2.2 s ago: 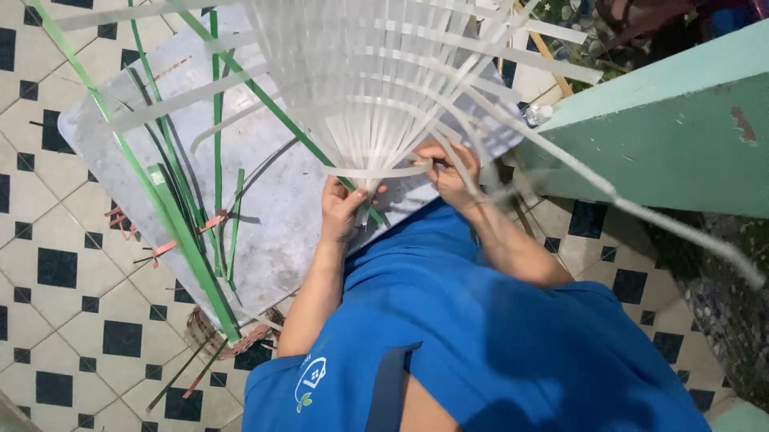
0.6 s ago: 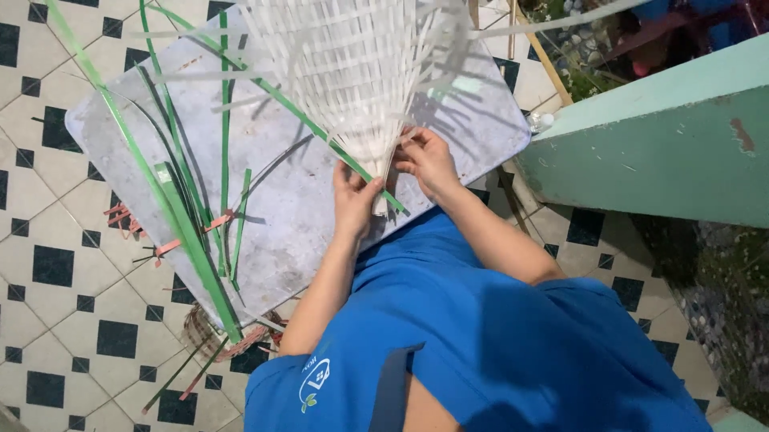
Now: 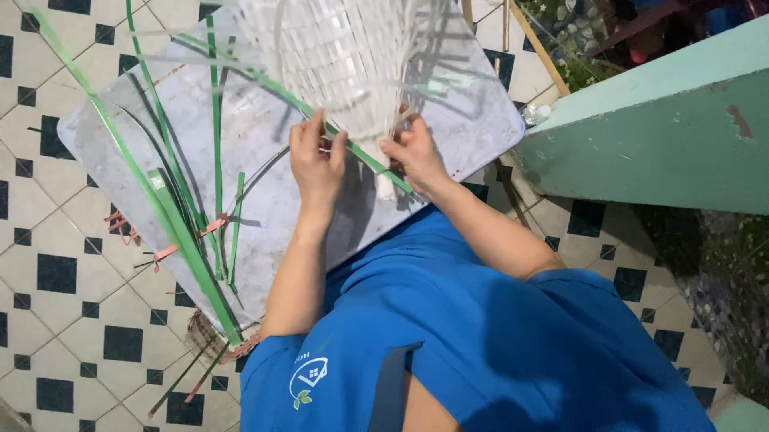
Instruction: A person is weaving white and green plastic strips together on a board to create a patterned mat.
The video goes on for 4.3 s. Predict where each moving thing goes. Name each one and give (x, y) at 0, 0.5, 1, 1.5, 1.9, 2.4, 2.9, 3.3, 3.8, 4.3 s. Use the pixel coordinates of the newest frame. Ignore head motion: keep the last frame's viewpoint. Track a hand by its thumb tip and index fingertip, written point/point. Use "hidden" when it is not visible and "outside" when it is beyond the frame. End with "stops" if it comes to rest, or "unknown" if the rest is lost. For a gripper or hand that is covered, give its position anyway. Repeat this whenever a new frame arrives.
left hand: (343, 131)/(323, 112) (327, 150)/(325, 147) (341, 161)/(340, 156) (367, 144)/(377, 108) (367, 132)/(368, 112) (367, 125)/(371, 113) (367, 123)/(372, 114) (374, 131)/(376, 131) (375, 138)/(376, 129) (376, 139)/(376, 131)
right hand: (380, 142)/(394, 114) (370, 156)/(380, 139) (366, 157)/(378, 143) (372, 168)/(380, 151) (373, 163)/(379, 140) (372, 158)/(375, 131) (374, 169)/(379, 130) (373, 168)/(384, 128) (402, 141)/(398, 120) (393, 133)/(400, 125)

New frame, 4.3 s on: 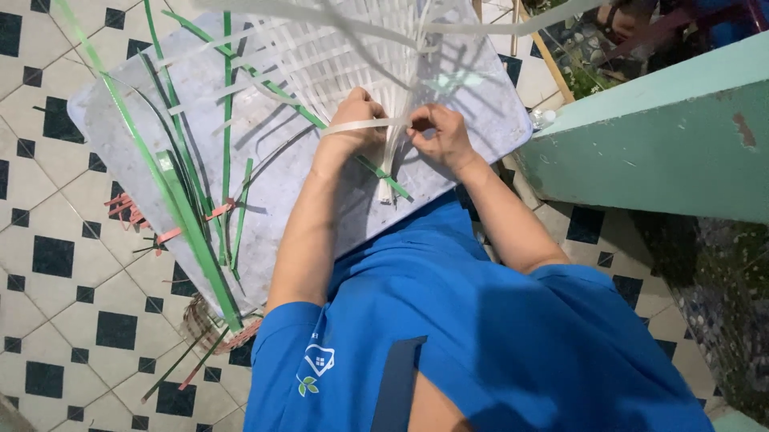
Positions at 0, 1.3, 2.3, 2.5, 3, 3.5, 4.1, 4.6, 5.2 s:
white woven plastic strip mat with green edge strip: (354, 54) (362, 53) (357, 53) (346, 56) (335, 59) (307, 51) (292, 56) (323, 59) (340, 58)
left hand: (384, 134)/(384, 125) (380, 135)/(383, 127) (364, 145)/(359, 140) (351, 151)/(315, 149) (409, 158)/(376, 142) (374, 135)/(373, 155) (376, 127)/(368, 126) (386, 142)/(366, 118) (399, 151)/(387, 140)
right hand: (402, 127)/(409, 119) (409, 128)/(415, 123) (381, 164)/(394, 134) (366, 168)/(371, 143) (372, 167)/(368, 142) (386, 154)/(384, 140) (367, 166)/(358, 167) (421, 147)/(418, 142) (397, 139)/(399, 121)

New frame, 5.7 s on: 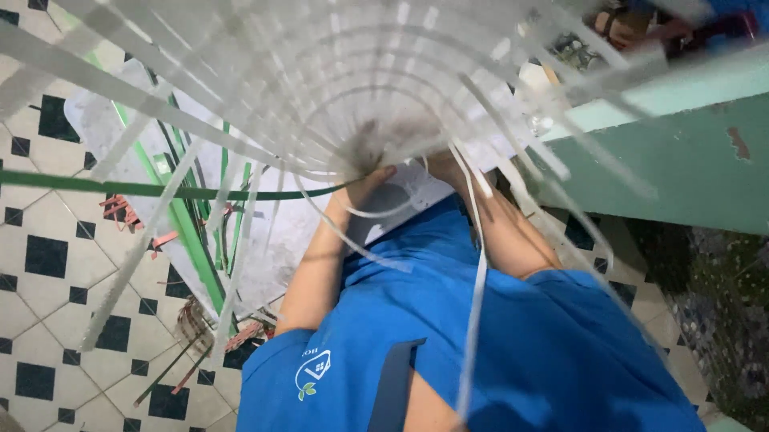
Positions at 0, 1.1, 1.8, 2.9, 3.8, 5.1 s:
white woven plastic strip mat with green edge strip: (348, 66) (313, 63) (317, 55) (362, 79) (364, 75) (327, 52)
left hand: (414, 166)/(386, 120) (375, 143)/(358, 135) (354, 157)/(343, 144) (335, 204)/(310, 182) (325, 197)/(295, 164) (329, 200)/(288, 164)
right hand: (395, 139)/(399, 129) (468, 116)/(459, 107) (435, 100)/(431, 88) (422, 171)/(422, 162) (409, 176)/(408, 158) (411, 115)/(402, 106)

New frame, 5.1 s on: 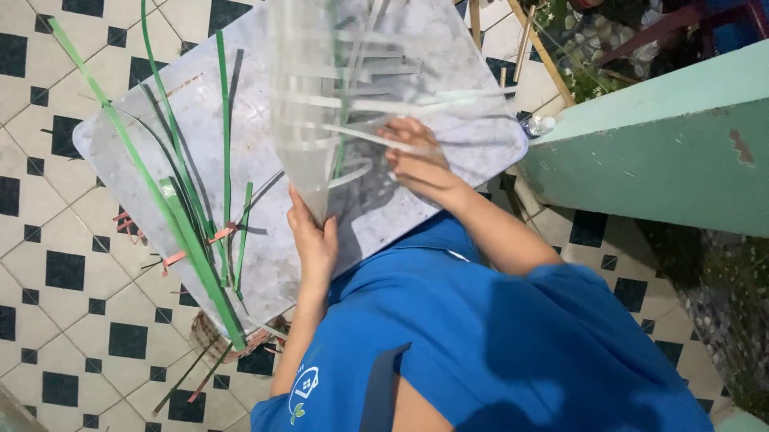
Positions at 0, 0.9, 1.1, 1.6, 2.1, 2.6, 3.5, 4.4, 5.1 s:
white woven plastic strip mat with green edge strip: (322, 78) (287, 60) (289, 69) (290, 84) (288, 89) (291, 80) (301, 84) (306, 91) (305, 96)
left hand: (330, 220)/(288, 189) (326, 229)/(285, 202) (329, 231)/(287, 207) (327, 226)/(277, 206) (375, 208)/(368, 175) (376, 196)/(370, 160) (380, 213)/(379, 169) (394, 181)/(391, 159) (396, 178)/(392, 154)
right hand: (407, 134)/(398, 125) (359, 151)/(369, 150) (354, 152)/(353, 149) (360, 155)/(361, 146) (362, 156)/(364, 151) (364, 159)/(370, 157) (385, 164)/(395, 168) (401, 143)/(401, 136) (397, 148)/(400, 147)

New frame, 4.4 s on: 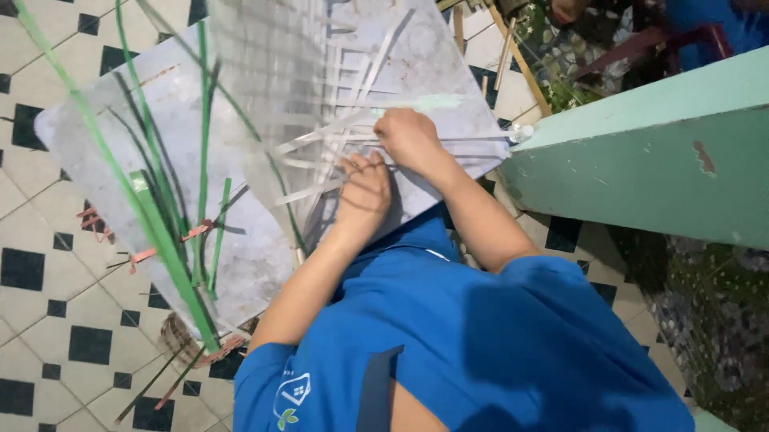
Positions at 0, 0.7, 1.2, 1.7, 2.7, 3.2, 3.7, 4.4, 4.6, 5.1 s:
white woven plastic strip mat with green edge strip: (288, 86) (286, 91) (287, 87) (290, 86) (293, 94) (310, 94) (296, 85) (299, 95) (330, 89) (340, 86)
left hand: (376, 180)/(373, 158) (378, 178)/(374, 153) (380, 172)/(377, 157) (379, 177)/(378, 159) (391, 171)/(367, 135) (389, 179)/(363, 140) (385, 175)/(365, 147) (387, 178)/(366, 152) (380, 196)/(372, 174) (373, 168)/(358, 136)
right hand: (384, 144)/(383, 136) (379, 148)/(382, 147) (383, 143)/(378, 132) (384, 116)/(380, 117) (389, 148)/(381, 146) (417, 132)/(410, 125) (366, 101)/(344, 92) (365, 97)/(347, 92) (391, 125)/(373, 111) (400, 148)/(387, 124)

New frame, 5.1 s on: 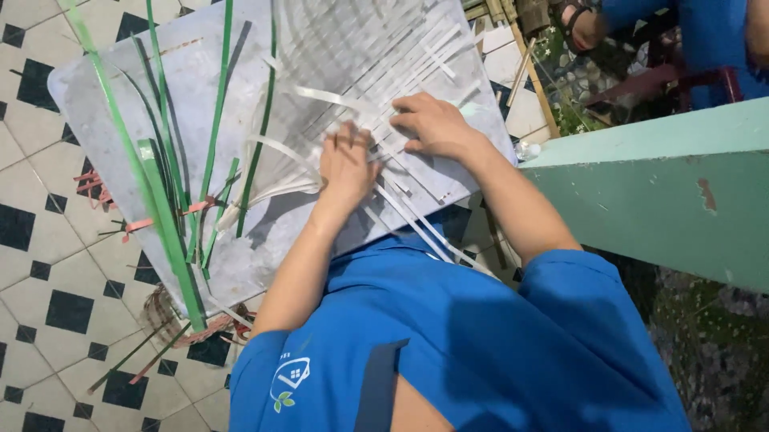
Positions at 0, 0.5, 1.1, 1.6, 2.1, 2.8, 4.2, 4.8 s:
left hand: (378, 166)/(367, 133) (378, 152)/(368, 125) (376, 149)/(365, 123) (375, 150)/(365, 123) (386, 160)/(365, 122) (379, 151)/(365, 124) (378, 150)/(364, 127) (385, 151)/(364, 127)
right hand: (407, 150)/(397, 125) (405, 148)/(398, 124) (408, 139)/(397, 123) (421, 142)/(402, 123) (421, 132)/(405, 115) (424, 130)/(408, 109) (427, 129)/(422, 123) (420, 130)/(420, 122)

